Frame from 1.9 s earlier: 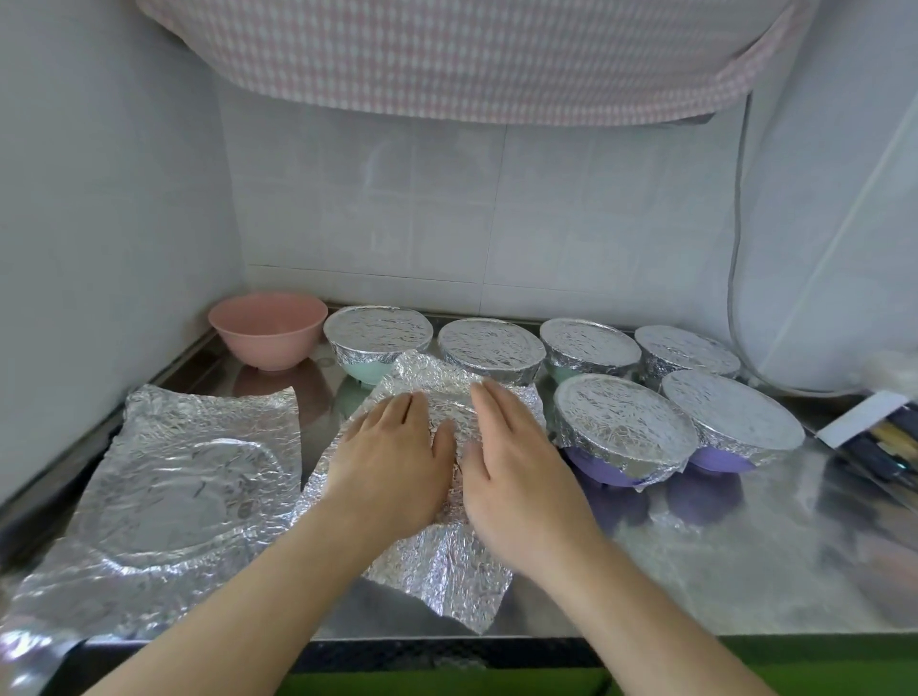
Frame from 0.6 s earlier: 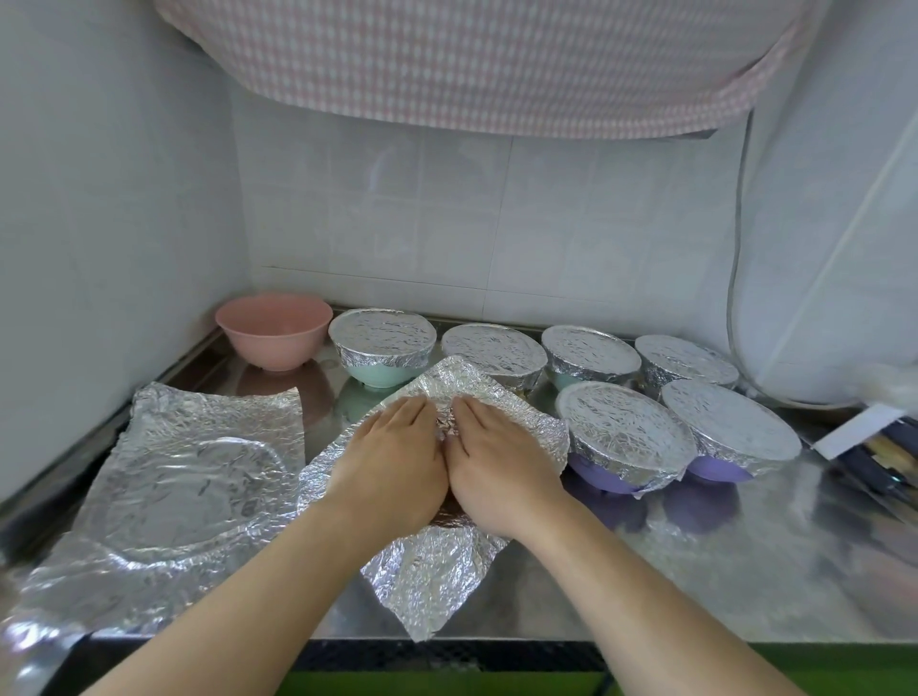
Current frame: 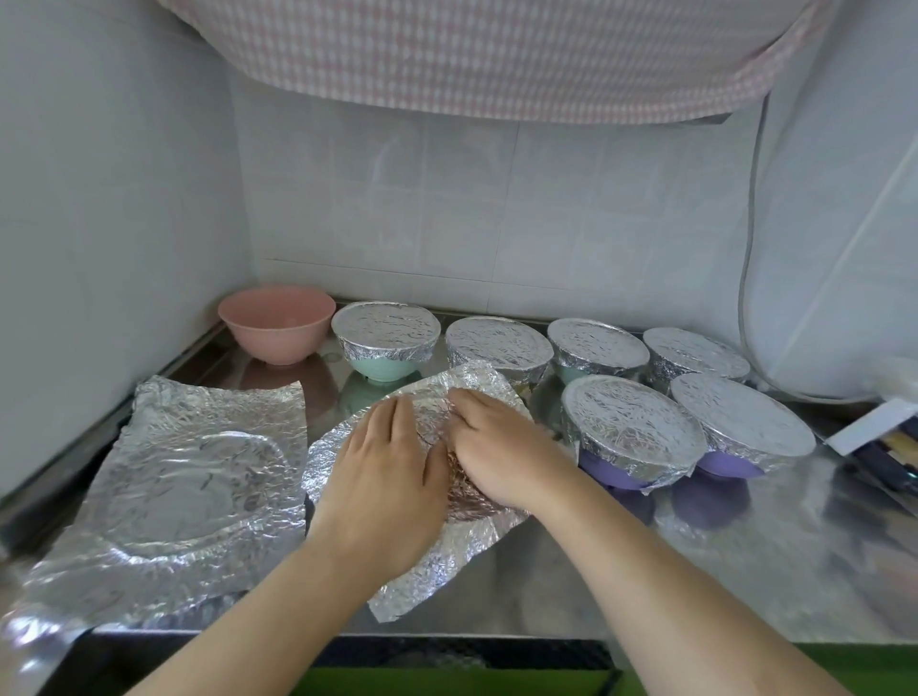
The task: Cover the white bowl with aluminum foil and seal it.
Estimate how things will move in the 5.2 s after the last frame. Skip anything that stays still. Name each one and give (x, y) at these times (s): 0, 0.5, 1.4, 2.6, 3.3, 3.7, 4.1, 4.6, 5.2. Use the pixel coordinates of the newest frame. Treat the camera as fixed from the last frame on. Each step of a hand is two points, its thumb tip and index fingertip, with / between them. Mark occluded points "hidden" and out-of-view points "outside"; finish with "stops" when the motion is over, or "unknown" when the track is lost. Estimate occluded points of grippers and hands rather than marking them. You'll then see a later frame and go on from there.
crinkled aluminum foil sheet: (442, 452) (437, 457) (424, 457) (419, 448) (416, 444) (414, 444) (412, 442) (414, 443) (408, 448)
left hand: (435, 438)/(410, 406) (405, 446)/(403, 445) (434, 460)/(388, 402) (417, 518)/(410, 507) (401, 513)/(402, 508) (387, 502)/(384, 505) (403, 511)/(398, 507) (395, 516)/(393, 507) (382, 518)/(381, 500)
right hand: (458, 418)/(454, 399) (456, 420)/(466, 396) (452, 448)/(470, 392) (434, 512)/(438, 510) (447, 498)/(444, 505) (429, 499)/(439, 507) (425, 501)/(435, 509) (455, 499)/(458, 506) (456, 500)/(460, 508)

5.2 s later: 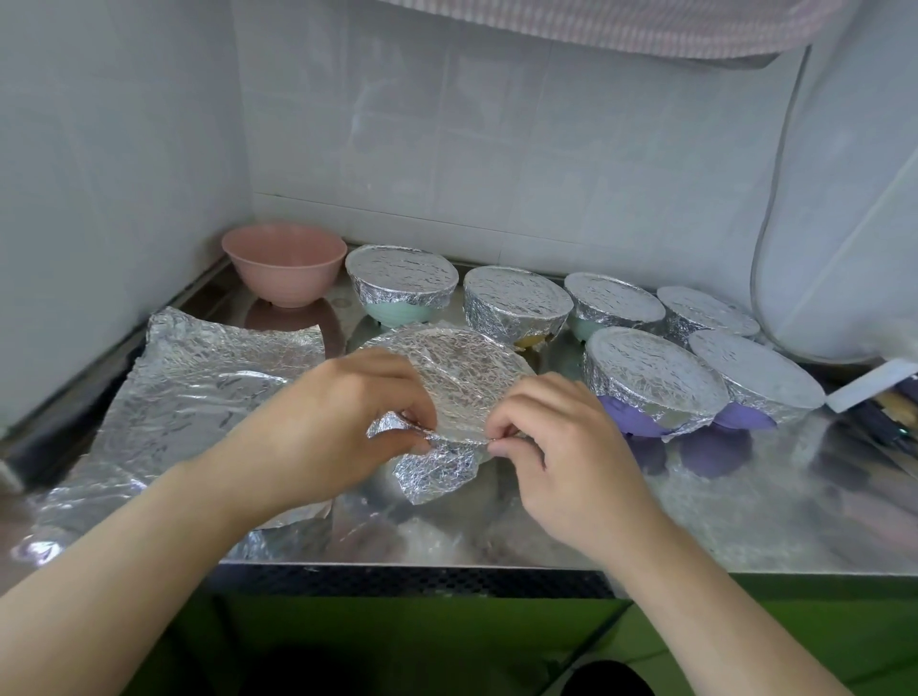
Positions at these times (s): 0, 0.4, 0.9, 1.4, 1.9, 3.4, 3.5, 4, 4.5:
left hand: (429, 453)/(427, 435) (450, 462)/(444, 445) (455, 464)/(445, 450) (457, 465)/(450, 454) (451, 461)/(442, 453) (424, 465)/(426, 446) (423, 464)/(424, 445) (412, 452)/(420, 438) (417, 453)/(420, 437)
right hand: (498, 438)/(505, 445) (475, 443)/(488, 448) (475, 446)/(488, 453) (470, 449)/(479, 455) (472, 447)/(483, 455) (467, 447)/(477, 454) (473, 447)/(483, 450) (470, 442)/(480, 451) (472, 455)/(484, 450)

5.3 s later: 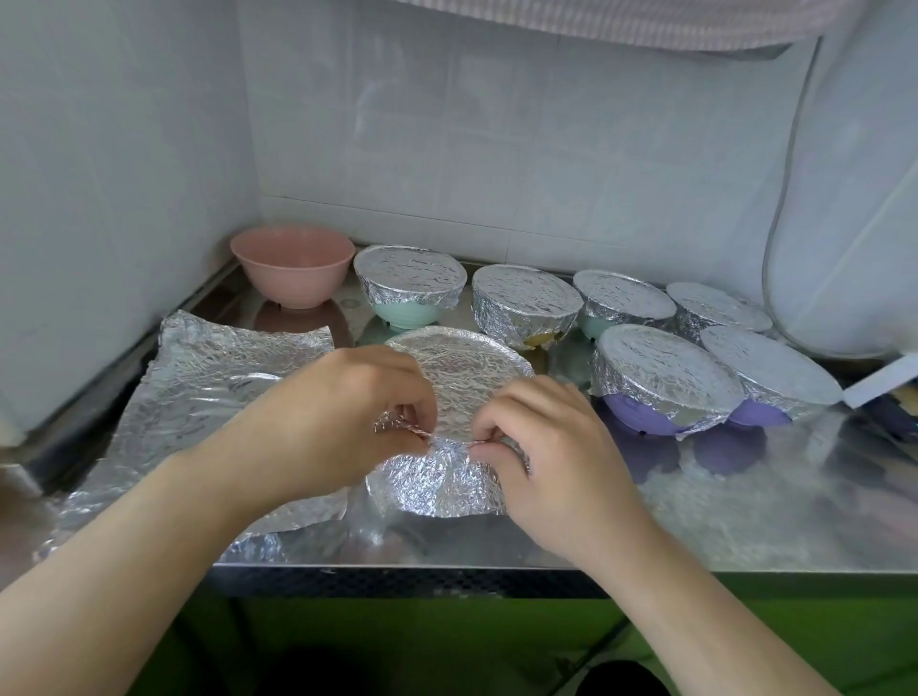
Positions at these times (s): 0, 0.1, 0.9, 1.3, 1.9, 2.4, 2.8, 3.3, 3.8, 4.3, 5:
left hand: (430, 453)/(429, 433) (432, 453)/(429, 435) (438, 453)/(433, 435) (439, 451)/(434, 439) (448, 459)/(445, 444) (417, 456)/(420, 441) (413, 450)/(417, 437) (443, 432)/(429, 333) (428, 371)/(384, 318) (485, 442)/(386, 322) (480, 443)/(389, 325)
right hand: (474, 445)/(493, 447) (468, 450)/(488, 446) (467, 444)/(484, 446) (477, 448)/(484, 447) (482, 436)/(488, 444) (476, 439)/(490, 446) (468, 444)/(485, 444) (464, 441)/(495, 361) (493, 367)/(509, 330) (514, 385)/(473, 387) (522, 411)/(511, 411)

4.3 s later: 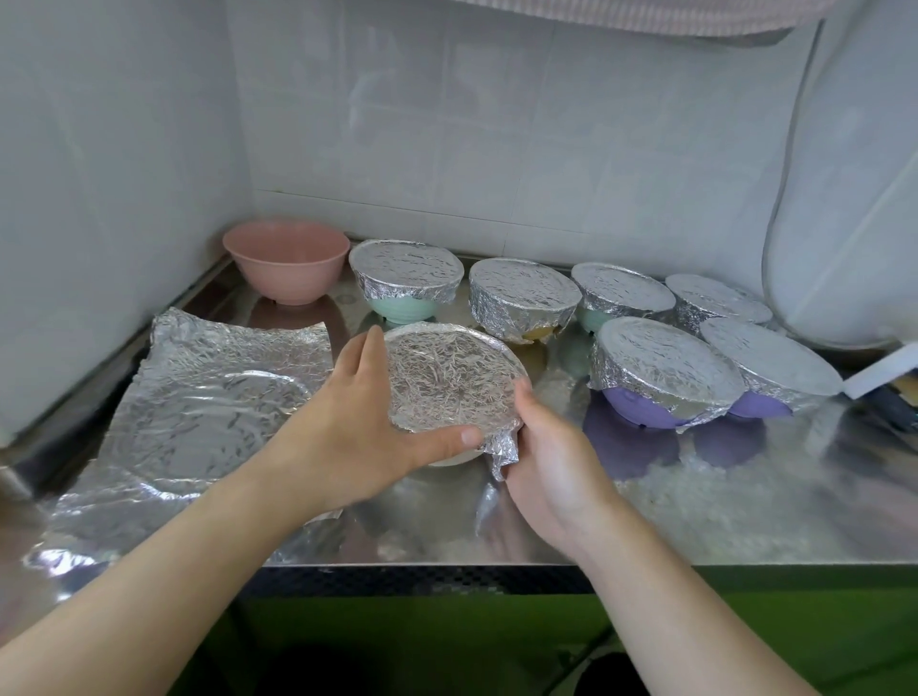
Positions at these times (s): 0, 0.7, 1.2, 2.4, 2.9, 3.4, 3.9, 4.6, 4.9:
left hand: (483, 438)/(381, 317) (478, 439)/(384, 320) (464, 453)/(458, 441) (434, 447)/(420, 425) (437, 447)/(362, 374) (413, 434)/(373, 458) (419, 438)/(373, 457) (439, 441)/(425, 418) (433, 433)/(415, 412)
right hand: (513, 380)/(470, 383) (520, 406)/(509, 406) (496, 442)/(502, 436) (453, 438)/(467, 438) (467, 431)/(475, 437) (473, 429)/(484, 437) (479, 428)/(488, 436) (468, 435)/(493, 431) (489, 437)/(506, 427)

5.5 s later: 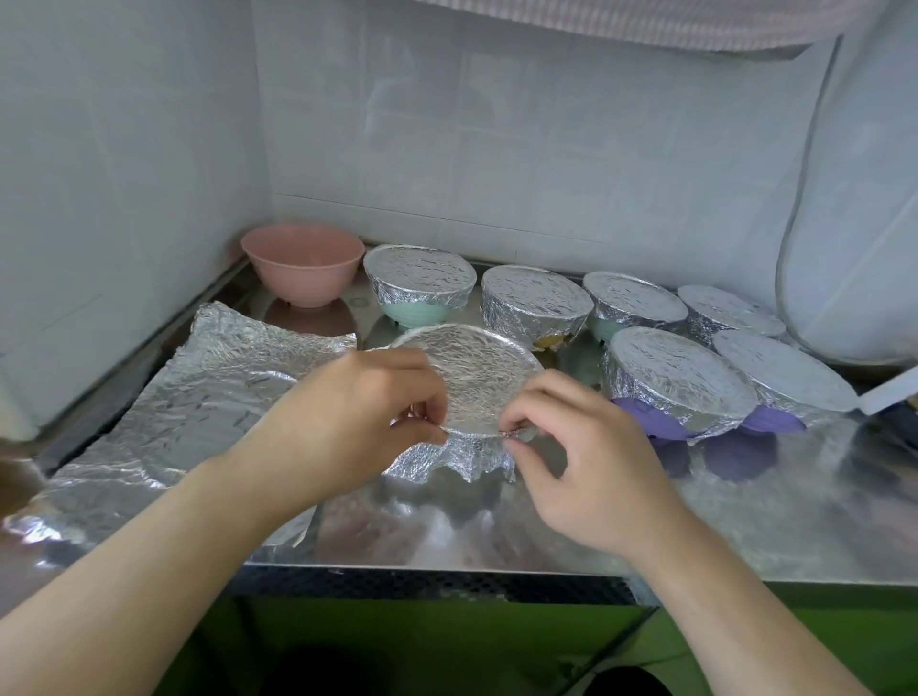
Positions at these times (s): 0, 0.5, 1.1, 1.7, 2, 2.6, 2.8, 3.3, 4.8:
left hand: (444, 440)/(432, 426) (451, 439)/(445, 425) (463, 440)/(455, 425) (459, 442)/(456, 424) (452, 442)/(448, 428) (452, 443)/(446, 430) (453, 444)/(447, 431) (436, 445)/(428, 420) (422, 432)/(421, 416)
right hand: (509, 441)/(513, 438) (526, 432)/(528, 424) (480, 451)/(506, 491) (489, 468)/(516, 499) (477, 458)/(513, 491) (465, 475)/(537, 461) (469, 463)/(542, 458) (499, 463)/(570, 438) (472, 446)/(497, 438)

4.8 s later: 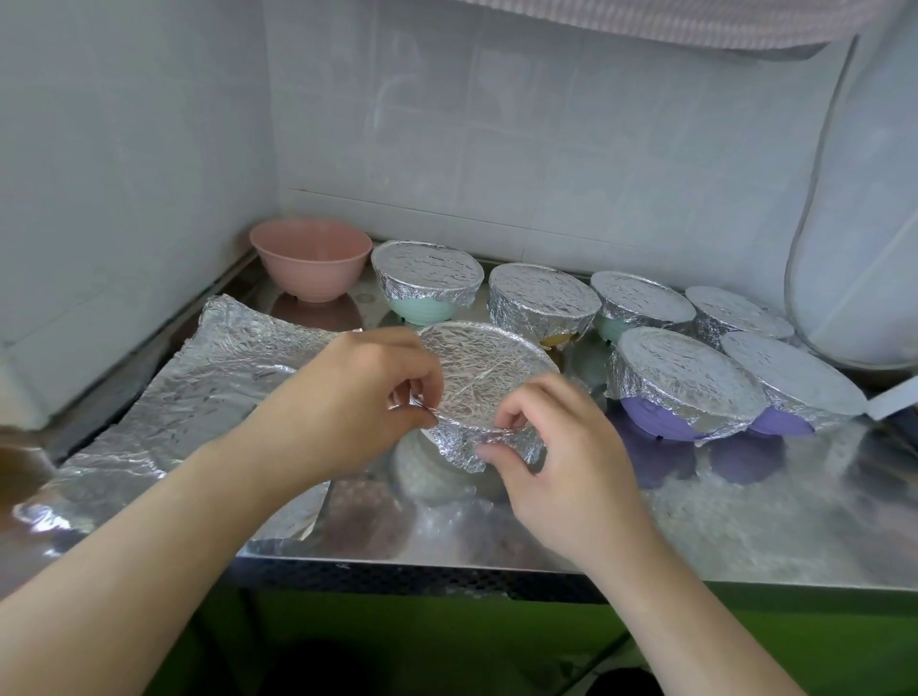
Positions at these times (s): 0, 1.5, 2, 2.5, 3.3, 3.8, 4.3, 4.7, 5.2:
left hand: (430, 428)/(430, 412) (398, 409)/(384, 399) (405, 409)/(385, 393) (436, 404)/(406, 414) (463, 422)/(464, 417) (451, 429)/(454, 418) stops
right hand: (480, 443)/(506, 435) (500, 442)/(539, 438) (505, 442)/(539, 438) (509, 439)/(541, 433) (485, 433)/(503, 433) (501, 431)/(526, 436) (514, 433)/(530, 428) (482, 451)/(525, 429) (505, 431)/(522, 431)

